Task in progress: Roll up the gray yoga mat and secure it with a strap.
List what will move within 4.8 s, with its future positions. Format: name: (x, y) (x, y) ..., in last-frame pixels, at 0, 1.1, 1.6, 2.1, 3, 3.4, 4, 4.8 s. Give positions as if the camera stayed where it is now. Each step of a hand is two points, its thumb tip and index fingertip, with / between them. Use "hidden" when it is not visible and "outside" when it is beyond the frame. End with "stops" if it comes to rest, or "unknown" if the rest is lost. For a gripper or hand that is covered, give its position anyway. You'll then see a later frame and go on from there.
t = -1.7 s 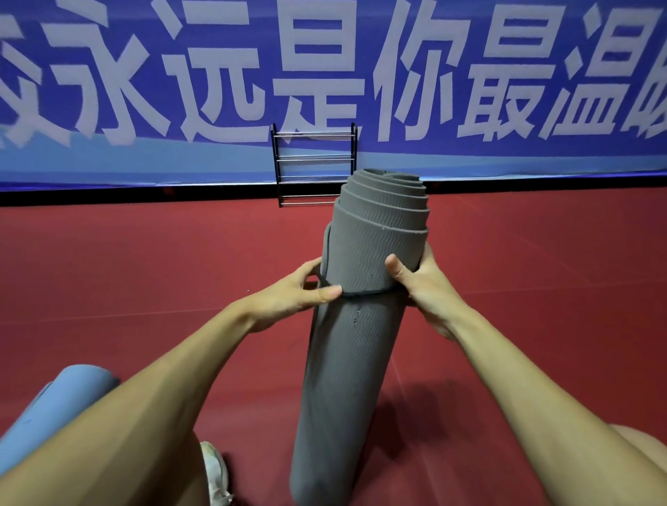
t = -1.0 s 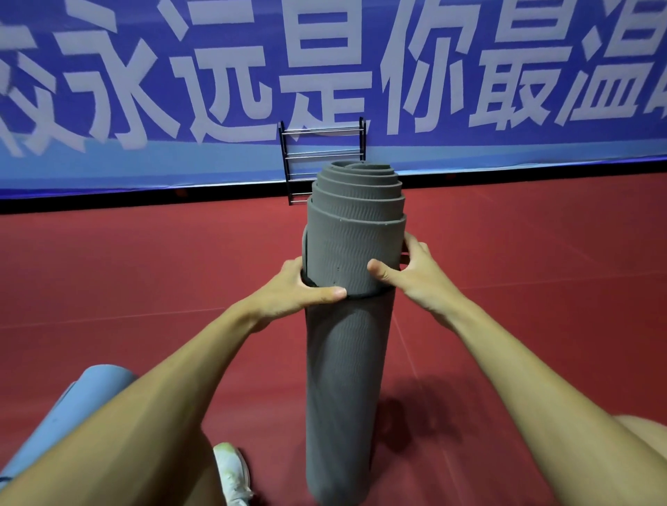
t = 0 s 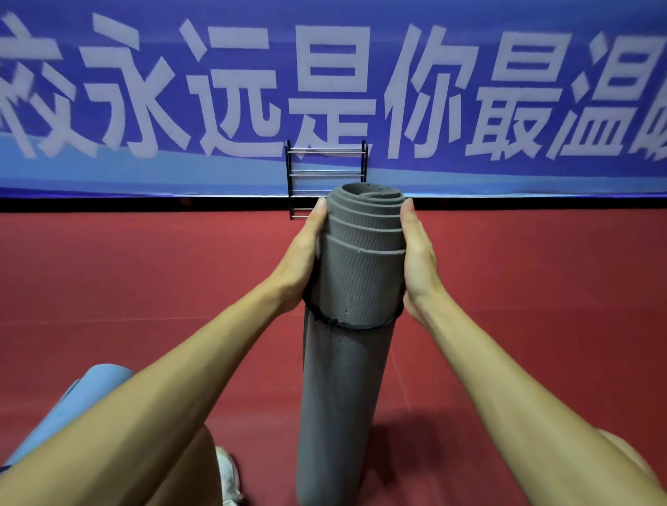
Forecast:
gray yoga mat: (349, 334) (376, 365) (384, 372) (381, 356) stops
black elastic strap: (352, 327) (352, 327) (352, 327) (352, 327) (381, 366) (382, 353) (383, 374) (389, 410)
left hand: (330, 199)/(363, 209) (345, 226)/(349, 246) (373, 230)/(368, 249) (345, 250)/(359, 258) (373, 366)/(354, 296) (353, 335)/(361, 306) (327, 340)/(340, 342) (342, 280)/(353, 286)
right hand: (397, 198)/(380, 204) (385, 225)/(395, 247) (408, 235)/(405, 257) (398, 296)/(422, 258) (383, 368)/(400, 305) (429, 304)/(420, 304) (422, 333)/(425, 351) (439, 289)/(428, 302)

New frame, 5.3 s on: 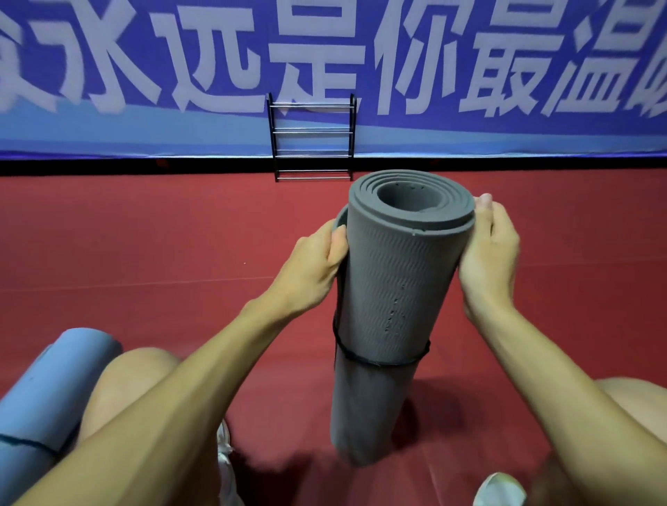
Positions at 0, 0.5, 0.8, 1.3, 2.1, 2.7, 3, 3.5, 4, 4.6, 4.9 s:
gray yoga mat: (386, 318) (385, 311) (374, 315) (359, 307) (368, 311) (367, 309) (368, 308) (369, 313) (369, 308) (380, 300) (373, 260)
black elastic strap: (379, 364) (379, 364) (379, 364) (379, 364) (366, 348) (365, 350) (376, 347) (364, 354) (364, 354) (376, 333) (369, 289)
left hand: (346, 221)/(345, 248) (328, 182)/(315, 217) (333, 192)/(371, 217) (336, 174)/(343, 163) (332, 297)/(340, 303) (326, 324)/(341, 285) (371, 347)/(349, 294) (357, 226)/(333, 209) (349, 179)/(362, 183) (407, 196)/(368, 176) (379, 160)/(364, 161)
right hand: (489, 194)/(460, 205) (394, 264)/(448, 178) (378, 261)/(449, 177) (394, 185)/(407, 167) (419, 275)/(387, 289) (411, 333)/(399, 309) (384, 338)/(388, 313) (396, 277)/(423, 231) (420, 187)/(412, 174) (437, 162)/(420, 178) (414, 144)/(401, 159)

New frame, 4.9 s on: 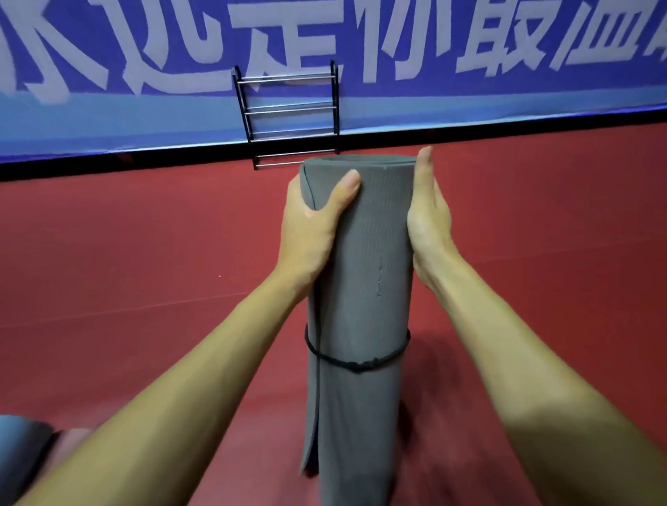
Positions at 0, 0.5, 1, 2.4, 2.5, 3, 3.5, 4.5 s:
gray yoga mat: (360, 332) (367, 207) hidden outside outside outside outside outside
black elastic strap: (357, 366) (359, 317) outside outside outside outside outside outside
left hand: (357, 178)/(336, 174) (364, 139)/(343, 129) unknown
right hand: (414, 146)/(393, 163) (375, 125)/(391, 137) unknown

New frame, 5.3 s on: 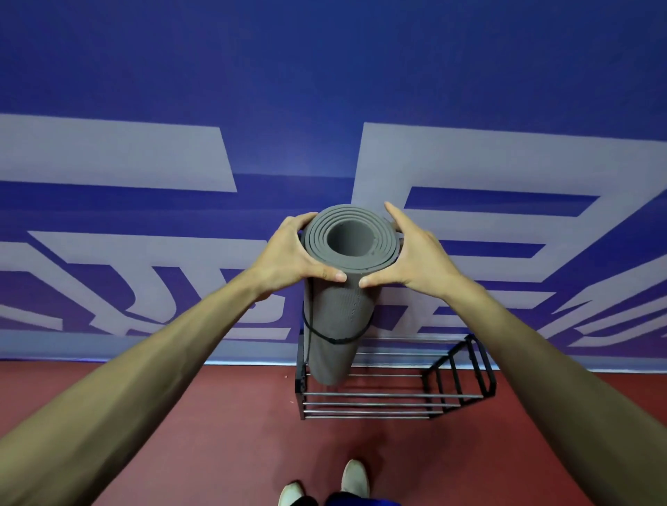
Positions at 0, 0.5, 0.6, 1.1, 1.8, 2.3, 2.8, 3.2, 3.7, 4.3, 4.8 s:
gray yoga mat: (342, 303) (336, 325) (335, 329) (348, 326) (334, 340) (332, 360) (327, 363) (332, 362) (343, 361) (348, 361) (346, 355)
black elastic strap: (338, 341) (332, 365) (330, 368) (347, 366) hidden hidden hidden hidden hidden hidden hidden
left hand: (346, 278)/(327, 218) (337, 331)/(324, 280) (340, 341)/(324, 288) (345, 338)/(333, 280) (331, 368)/(319, 315) (326, 381)/(315, 339) (324, 380)/(308, 343) (329, 384)/(313, 340) (336, 361)/(324, 339) (344, 352)/(333, 349) (333, 348)/(329, 343)
right hand: (357, 283)/(387, 203) (348, 336)/(370, 257) (345, 344)/(368, 267) (358, 340)/(379, 267) (340, 370)/(353, 314) (338, 388)/(348, 334) (333, 386)/(342, 337) (340, 387)/(348, 337) (352, 387)/(366, 340) (355, 386)/(361, 343) (350, 375)/(356, 338)

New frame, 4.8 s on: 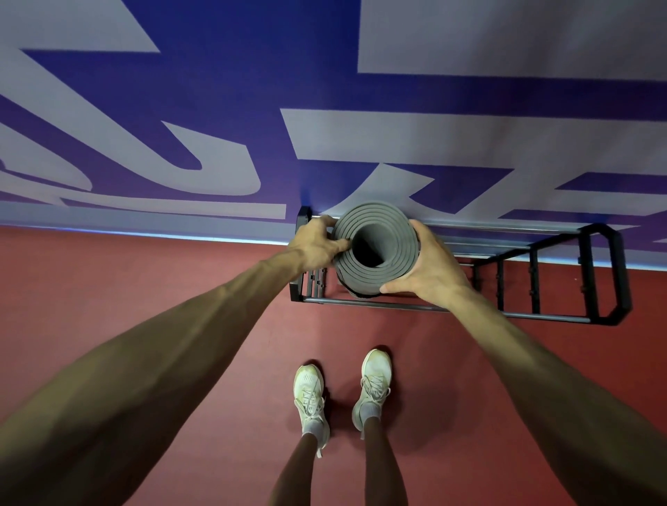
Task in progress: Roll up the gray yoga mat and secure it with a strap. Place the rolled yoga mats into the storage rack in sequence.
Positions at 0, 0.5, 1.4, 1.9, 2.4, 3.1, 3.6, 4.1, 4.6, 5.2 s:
gray yoga mat: (375, 250) (345, 249) stops
left hand: (352, 242)/(347, 233) (319, 242)/(313, 233) (292, 206)/(295, 194) outside unknown
right hand: (378, 292)/(395, 228) (346, 291)/(364, 224) (375, 259)/(390, 219) (289, 416)/(295, 343) outside unknown

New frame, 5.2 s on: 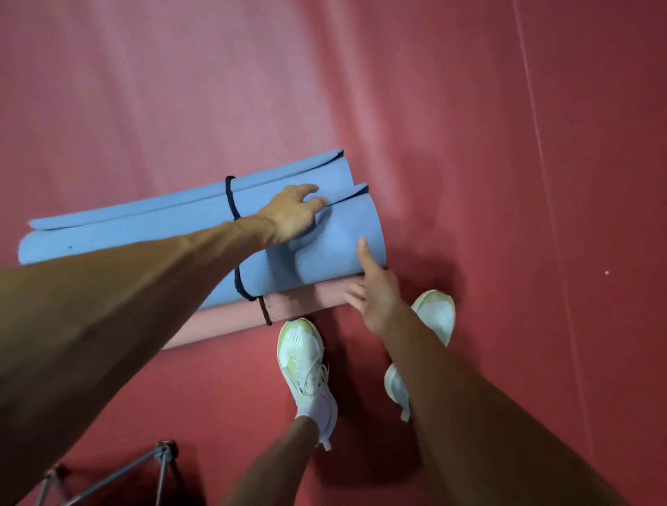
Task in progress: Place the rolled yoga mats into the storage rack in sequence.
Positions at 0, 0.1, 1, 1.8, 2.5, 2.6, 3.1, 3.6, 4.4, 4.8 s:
blue rolled yoga mat: (235, 273) (236, 270) (284, 254) hidden hidden hidden hidden hidden hidden hidden
left hand: (325, 195)/(319, 186) (335, 192)/(322, 187) (513, 276)/outside unknown
right hand: (353, 237)/(357, 260) (354, 236)/(346, 248) (537, 337)/(541, 206) unknown

